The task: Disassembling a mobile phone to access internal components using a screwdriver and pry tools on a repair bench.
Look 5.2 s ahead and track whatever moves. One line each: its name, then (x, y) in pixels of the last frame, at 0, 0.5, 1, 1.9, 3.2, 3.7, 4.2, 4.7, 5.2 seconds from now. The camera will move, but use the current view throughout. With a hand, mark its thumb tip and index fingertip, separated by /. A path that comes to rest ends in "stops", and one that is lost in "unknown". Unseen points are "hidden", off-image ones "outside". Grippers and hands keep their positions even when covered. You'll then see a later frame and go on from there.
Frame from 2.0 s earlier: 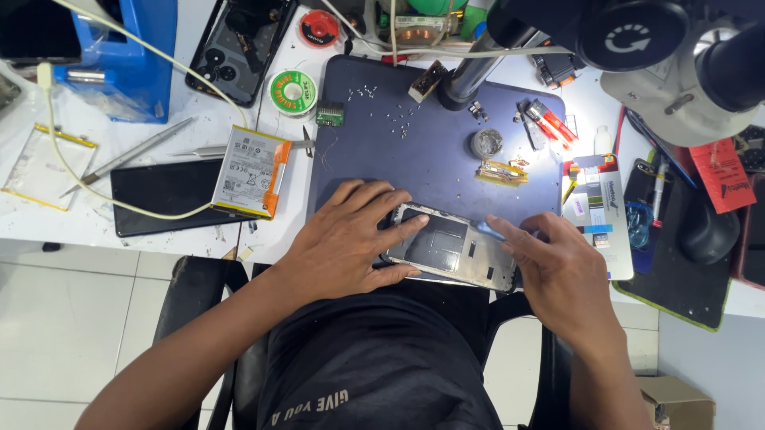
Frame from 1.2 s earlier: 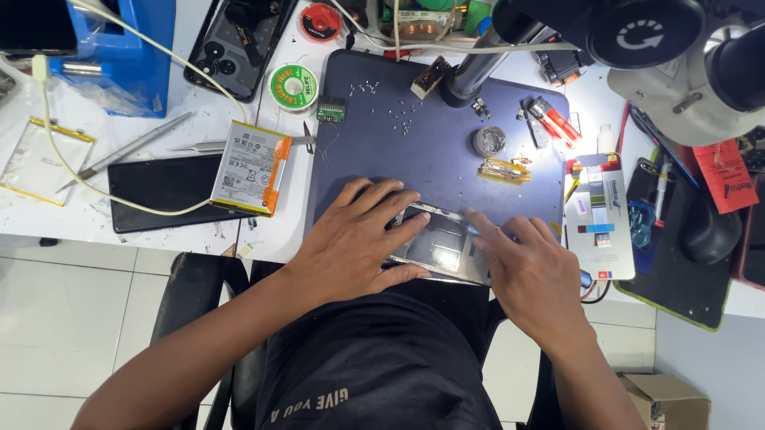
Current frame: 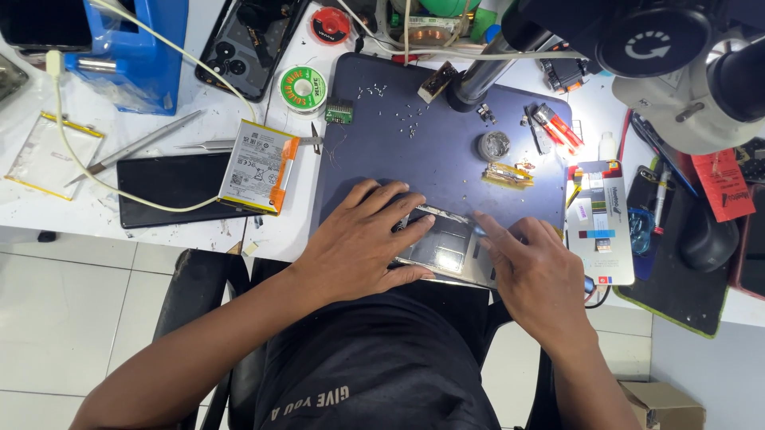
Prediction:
blue pen-style rotary tool: (530, 256) (529, 256) (532, 257) (530, 255) (379, 332) (377, 346) (383, 320) (490, 260) (529, 268)
left hand: (432, 273)/(426, 218) (432, 273)/(429, 219) (431, 273)/(428, 220) (432, 273)/(427, 218) (442, 335)/(436, 331) (452, 357)/(421, 366) (457, 297)/(442, 313) (517, 278)/(505, 220) (440, 268)/(436, 197)
right hand: (488, 243)/(476, 211) (487, 242)/(475, 210) (487, 243)/(476, 210) (485, 242)/(473, 208) (462, 344)/(460, 342) (469, 354)/(493, 378) (638, 205)/(671, 189) (495, 284)/(493, 229) (487, 242)/(481, 217)

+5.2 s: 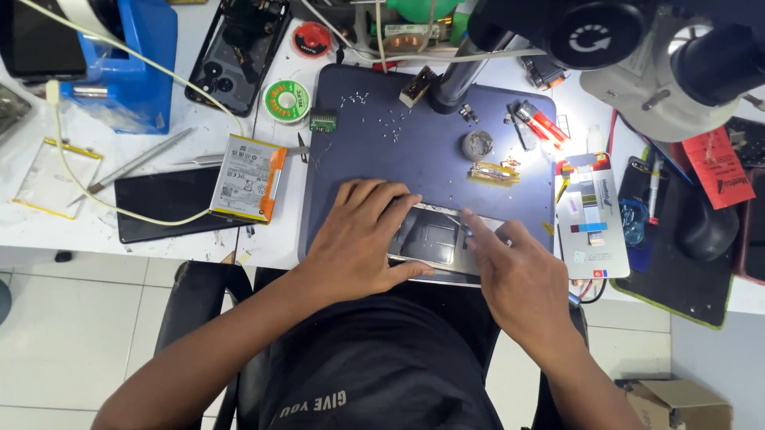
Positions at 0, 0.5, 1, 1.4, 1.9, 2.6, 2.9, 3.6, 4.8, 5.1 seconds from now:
blue pen-style rotary tool: (515, 264) (508, 261) (506, 259) (509, 264) (572, 246) (550, 250) (537, 247) (556, 255) (558, 243) (550, 241)
right hand: (473, 240)/(467, 216) (466, 237)/(457, 216) (460, 237)/(451, 217) (466, 238)/(458, 221) (577, 257)/(554, 257) (549, 252)/(531, 272) (543, 248)/(536, 266) (503, 232)/(502, 219) (507, 228)/(503, 212) (494, 232)/(490, 214)

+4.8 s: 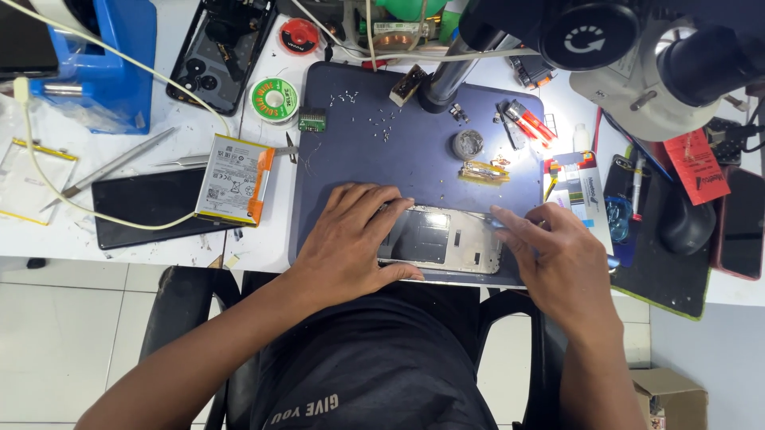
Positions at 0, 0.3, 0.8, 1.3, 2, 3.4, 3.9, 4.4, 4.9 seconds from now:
blue pen-style rotary tool: (550, 241) (542, 239) (531, 243) (528, 243) (529, 243) (514, 245) (515, 247) (564, 259) (552, 254)
left hand: (418, 269)/(414, 201) (418, 269)/(416, 202) (419, 268)/(417, 201) (420, 269)/(415, 202) (422, 270)/(417, 204) (421, 273)/(422, 195) (423, 286)/(416, 191) (412, 273)/(408, 204) (412, 272)/(406, 203)
right hand: (500, 227)/(496, 211) (487, 231)/(483, 213) (481, 230)/(475, 215) (475, 227)/(473, 212) (475, 230)/(470, 213) (463, 233)/(455, 216) (471, 234)/(465, 214) (496, 237)/(493, 225) (488, 232)/(488, 223)

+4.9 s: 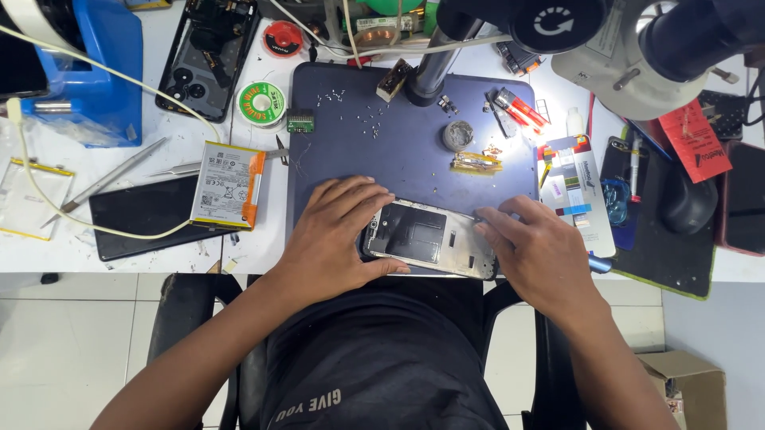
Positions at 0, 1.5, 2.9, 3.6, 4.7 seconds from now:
blue pen-style rotary tool: (544, 241) (494, 232) (485, 231) (576, 257) (550, 237)
left hand: (406, 267)/(394, 199) (405, 272)/(393, 193) (402, 277)/(388, 182) (405, 271)/(389, 185) (405, 271)/(391, 189)
right hand: (478, 222)/(479, 214) (432, 216)/(432, 203) (420, 212)/(421, 196) (515, 234)/(513, 218) (492, 222)/(488, 211)

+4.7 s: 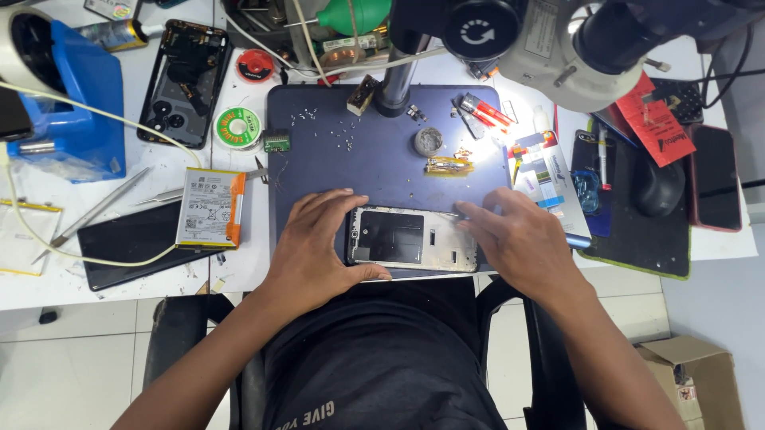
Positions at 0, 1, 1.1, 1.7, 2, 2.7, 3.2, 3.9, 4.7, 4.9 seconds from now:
blue pen-style rotary tool: (522, 229) (531, 229) (531, 229) (505, 224) (485, 223) (459, 215) (459, 215) (438, 202) (423, 191) (505, 178)
left hand: (387, 274)/(366, 196) (384, 273)/(363, 198) (385, 274)/(363, 197) (380, 271)/(361, 196) (379, 272)/(360, 197) (381, 276)/(362, 199) (382, 276)/(361, 199) (384, 278)/(355, 192) (380, 277)/(343, 215) (385, 300)/(352, 262)
right hand: (467, 220)/(463, 210) (474, 223)/(468, 212) (463, 220)/(457, 208) (430, 217)/(424, 204) (427, 219)/(422, 205) (397, 213)/(396, 204) (398, 216)/(396, 204) (406, 201)/(410, 202) (389, 186)/(416, 192) (483, 180)/(490, 185)

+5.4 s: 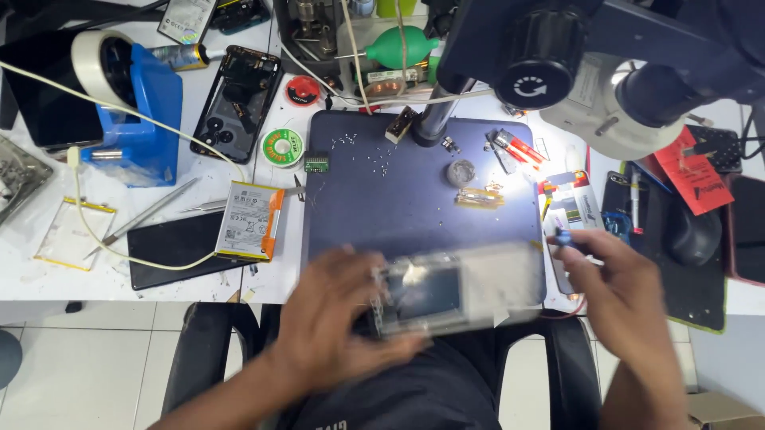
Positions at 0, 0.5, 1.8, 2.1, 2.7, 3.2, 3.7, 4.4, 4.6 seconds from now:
silver and black phone midframe: (457, 290) (412, 250) (412, 253) (412, 253) (386, 249) (379, 243) stops
blue pen-style rotary tool: (567, 241) (513, 280) (510, 278) (510, 279) (523, 275) (532, 276) (535, 277) stops
left hand: (421, 315)/(374, 261) (448, 294)/(425, 216) (441, 273)/(429, 232) (441, 273)/(429, 232) (407, 275)/(424, 235) (417, 270)/(421, 247) (417, 271)/(424, 252) stops
right hand: (559, 250)/(549, 242) (486, 260)/(481, 230) (481, 250)/(478, 233) (480, 248)/(477, 231) (491, 263)/(481, 245) (478, 262)/(473, 247) (477, 266)/(470, 253) stops

